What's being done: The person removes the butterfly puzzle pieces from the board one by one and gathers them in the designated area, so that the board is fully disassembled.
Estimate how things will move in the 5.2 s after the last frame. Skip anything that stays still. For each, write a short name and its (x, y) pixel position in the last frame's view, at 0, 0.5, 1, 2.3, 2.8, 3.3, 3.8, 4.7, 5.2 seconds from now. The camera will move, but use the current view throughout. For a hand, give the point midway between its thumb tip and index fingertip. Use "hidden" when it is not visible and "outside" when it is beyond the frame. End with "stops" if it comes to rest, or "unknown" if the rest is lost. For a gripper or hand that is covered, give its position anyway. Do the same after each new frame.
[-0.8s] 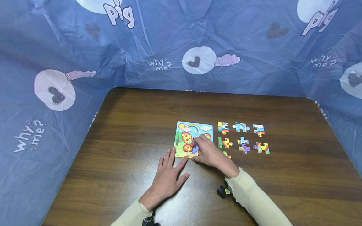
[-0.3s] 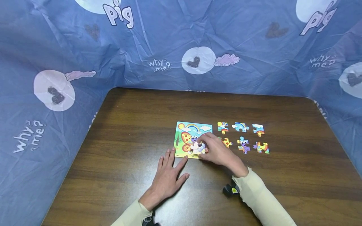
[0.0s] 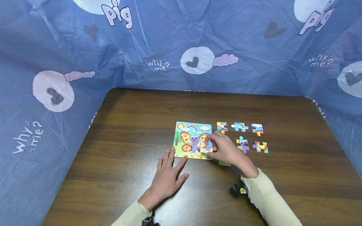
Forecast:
jigsaw piece with purple butterfly tail: (206, 147) (219, 148) (233, 151) (245, 161) stops
right hand: (203, 147) (214, 148) (228, 151) (238, 160) (238, 159) (232, 150) (212, 143) (195, 149) (195, 150)

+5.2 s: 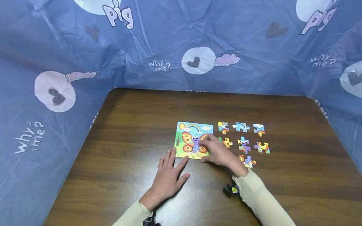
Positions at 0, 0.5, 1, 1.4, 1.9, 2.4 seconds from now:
corner jigsaw piece with orange wing and grass: (205, 152) (205, 152) (206, 152) (216, 151) (236, 149) (257, 152)
right hand: (196, 150) (197, 153) (198, 154) (207, 151) (227, 149) (245, 152)

